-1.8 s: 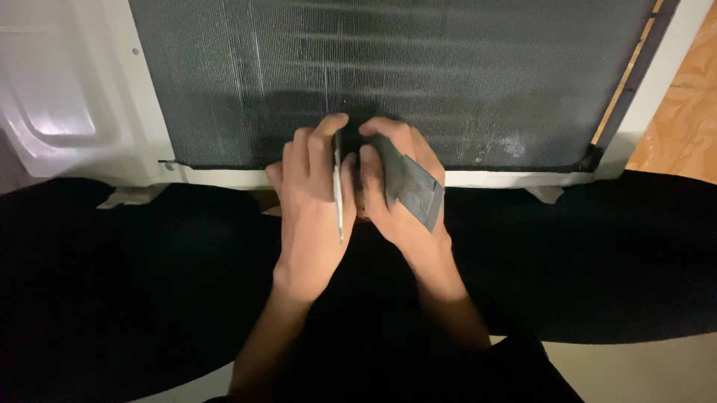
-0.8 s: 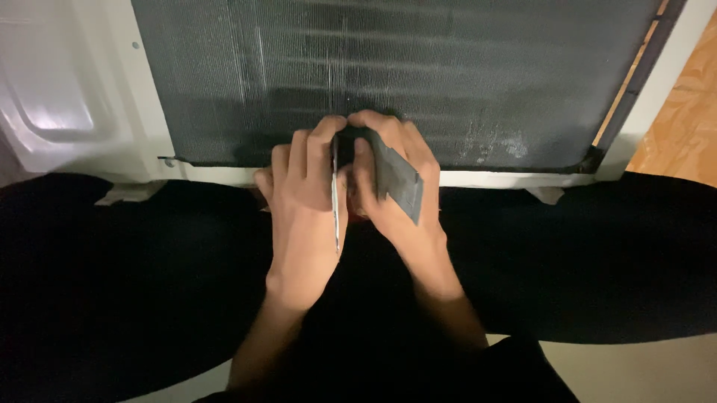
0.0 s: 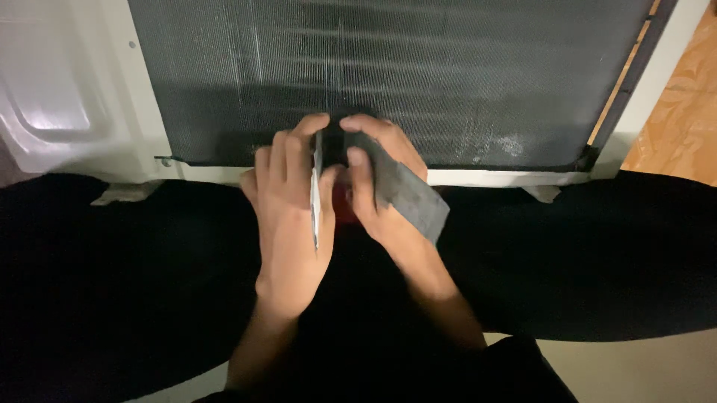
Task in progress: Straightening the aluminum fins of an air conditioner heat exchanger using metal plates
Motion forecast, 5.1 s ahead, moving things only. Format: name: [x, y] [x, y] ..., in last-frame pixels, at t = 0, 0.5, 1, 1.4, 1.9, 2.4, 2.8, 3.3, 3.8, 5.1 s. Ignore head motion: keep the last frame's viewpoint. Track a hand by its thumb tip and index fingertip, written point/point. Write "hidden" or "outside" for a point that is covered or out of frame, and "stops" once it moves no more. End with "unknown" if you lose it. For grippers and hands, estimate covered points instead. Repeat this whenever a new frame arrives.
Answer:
metal plate with white tape wrap: [316, 185] [303, 179] [302, 171] [294, 174] [278, 169] [300, 161] [339, 151] stops
bare gray metal plate: [401, 185] [380, 173] [355, 161] [348, 163] [353, 167] [426, 157] [537, 127] [518, 134] [502, 130] [497, 136]
left hand: [335, 176]/[324, 122] [328, 174]/[314, 120] [313, 176]/[312, 119] [309, 171]/[301, 121] [321, 152]/[289, 111] [348, 137]/[332, 98] [393, 138]/[377, 97] [391, 139]/[377, 104] stops
right hand: [352, 155]/[347, 126] [336, 155]/[333, 122] [315, 153]/[318, 116] [305, 152]/[315, 112] [306, 150]/[314, 113] [381, 126]/[376, 99] [473, 109]/[507, 85] [469, 131]/[526, 122] [447, 134]/[501, 130] [442, 138]/[517, 122]

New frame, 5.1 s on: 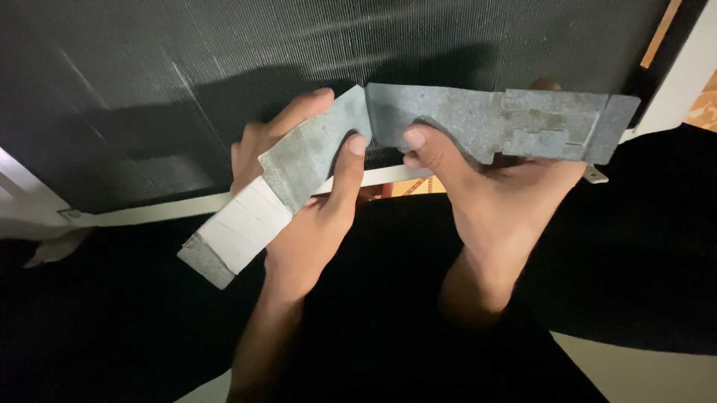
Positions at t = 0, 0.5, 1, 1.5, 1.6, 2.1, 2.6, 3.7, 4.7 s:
bare gray metal plate: [500, 123] [499, 122] [501, 121] [497, 118] [499, 117] [534, 115] [495, 114] [497, 113] [492, 122]
left hand: [357, 139]/[325, 103] [355, 135]/[323, 106] [352, 134]/[321, 107] [352, 135]/[323, 102] [352, 136]/[323, 105] [345, 135]/[309, 102] [346, 137]/[315, 103] [352, 132]/[322, 97] [355, 136]/[327, 105]
right hand: [422, 134]/[529, 97] [418, 136]/[505, 89] [420, 132]/[506, 94] [419, 134]/[525, 89] [418, 134]/[524, 89] [457, 119]/[577, 102] [418, 127]/[526, 112] [420, 125]/[521, 116] [412, 134]/[508, 78]

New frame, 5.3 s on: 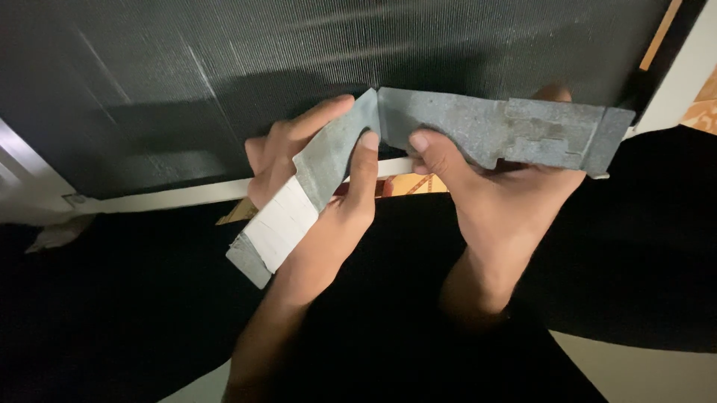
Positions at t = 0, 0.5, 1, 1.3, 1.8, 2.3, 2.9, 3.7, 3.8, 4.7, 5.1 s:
metal plate with white tape wrap: [307, 187] [305, 186] [206, 191] [241, 196] [239, 207] [244, 204] [178, 291] [215, 291] [246, 230] [291, 184] [293, 185]
bare gray metal plate: [504, 130] [499, 130] [573, 144] [576, 149] [502, 151] [505, 144] [538, 128] [587, 207] [583, 193] [529, 129] [521, 126]
left hand: [371, 142]/[343, 109] [369, 140]/[337, 107] [290, 138]/[240, 103] [310, 132]/[275, 102] [288, 142]/[260, 107] [293, 144]/[260, 112] [200, 201]/[171, 209] [251, 242]/[249, 227] [313, 180]/[280, 157] [357, 138]/[312, 114] [358, 137]/[317, 112]
right hand: [421, 140]/[504, 96] [420, 141]/[501, 102] [500, 129]/[638, 111] [509, 144]/[606, 128] [441, 116]/[518, 106] [462, 118]/[510, 98] [484, 129]/[569, 103] [523, 150]/[592, 132] [531, 145]/[590, 132] [462, 130]/[560, 97] [456, 129]/[560, 106]

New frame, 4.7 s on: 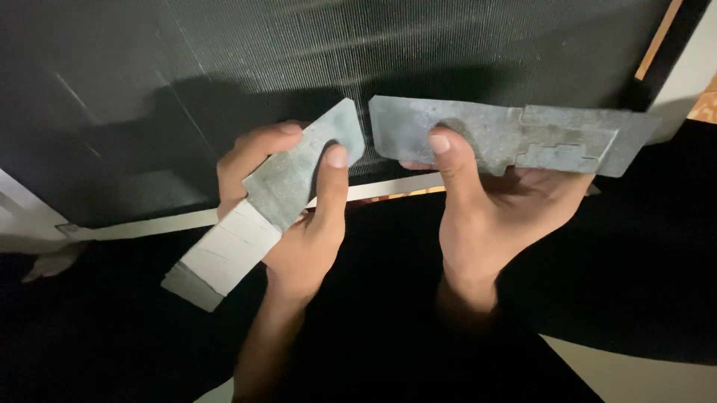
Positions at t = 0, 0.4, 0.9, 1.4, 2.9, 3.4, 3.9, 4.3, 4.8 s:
metal plate with white tape wrap: [268, 203] [270, 203] [270, 198] [269, 195] [273, 198] [281, 200] [281, 199] [277, 195] [284, 191]
bare gray metal plate: [510, 137] [502, 134] [499, 133] [502, 133] [497, 129] [493, 129] [489, 129] [496, 125] [488, 122]
left hand: [336, 151]/[284, 130] [337, 149]/[290, 128] [339, 146]/[295, 125] [343, 141]/[299, 121] [344, 150]/[299, 131] [347, 150]/[306, 132] [347, 147]/[306, 129] [345, 148]/[303, 126] [349, 148]/[305, 122]
right hand: [442, 140]/[540, 103] [436, 139]/[540, 113] [434, 143]/[553, 102] [434, 140]/[560, 106] [433, 138]/[539, 103] [423, 135]/[531, 108] [417, 134]/[511, 104] [431, 133]/[532, 106] [428, 126]/[513, 110]

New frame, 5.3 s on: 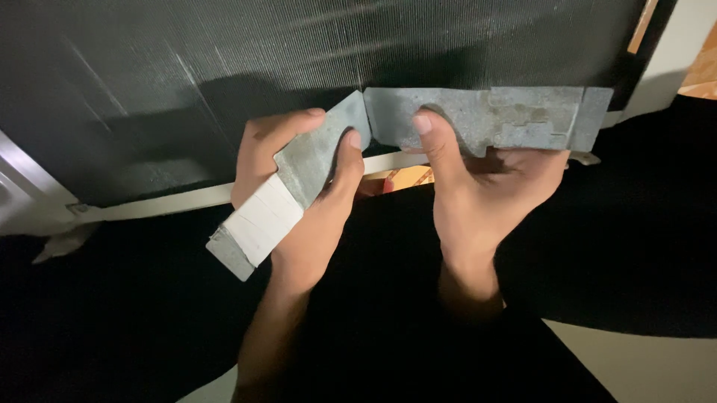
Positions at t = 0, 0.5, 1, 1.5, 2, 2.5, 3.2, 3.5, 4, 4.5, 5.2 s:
metal plate with white tape wrap: [291, 182] [292, 183] [297, 185] [293, 185] [298, 190] [279, 185] [277, 180] [278, 179] [277, 181] [271, 178] [267, 174]
bare gray metal plate: [486, 119] [484, 119] [480, 120] [477, 130] [476, 131] [482, 127] stops
left hand: [352, 141]/[312, 118] [353, 142]/[313, 120] [352, 136]/[313, 119] [350, 140]/[309, 124] [352, 139]/[318, 126] [336, 139]/[295, 123] [339, 135]/[300, 113] [341, 134]/[302, 111] [339, 137]/[300, 115] [341, 137]/[298, 108] [338, 132]/[292, 107]
right hand: [427, 121]/[497, 105] [417, 122]/[478, 110] [409, 120]/[446, 140] [413, 132]/[454, 134] [411, 133]/[469, 111] [417, 121]/[447, 144] [423, 121]/[454, 161] [417, 126]/[446, 138] [422, 116]/[448, 152] [420, 122]/[442, 151] [418, 122]/[447, 151]

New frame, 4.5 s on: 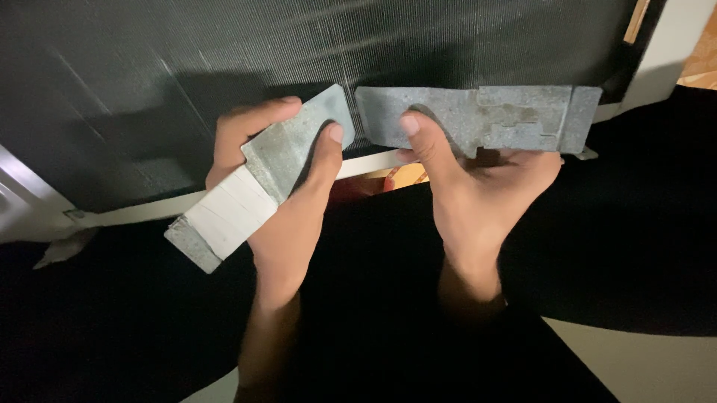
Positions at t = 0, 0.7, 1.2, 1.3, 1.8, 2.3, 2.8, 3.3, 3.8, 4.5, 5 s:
metal plate with white tape wrap: [262, 177] [258, 173] [259, 166] [258, 165] [267, 166] [271, 169] [269, 170] [272, 167] [283, 166] [289, 165] [302, 165]
left hand: [334, 135]/[288, 106] [330, 130]/[282, 105] [332, 125]/[283, 97] [330, 122]/[284, 97] [334, 122]/[289, 96] [334, 124]/[294, 95] [329, 123]/[288, 99] [330, 118]/[302, 89] [327, 107]/[297, 86] [327, 106]/[291, 89] [333, 102]/[303, 83]
right hand: [413, 119]/[436, 148] [411, 118]/[442, 148] [411, 122]/[428, 137] [410, 122]/[426, 140] [411, 122]/[432, 152] [408, 119]/[430, 147] [410, 120]/[432, 156] [407, 124]/[433, 141] [409, 119]/[441, 178] [408, 123]/[426, 143] [406, 126]/[432, 126]

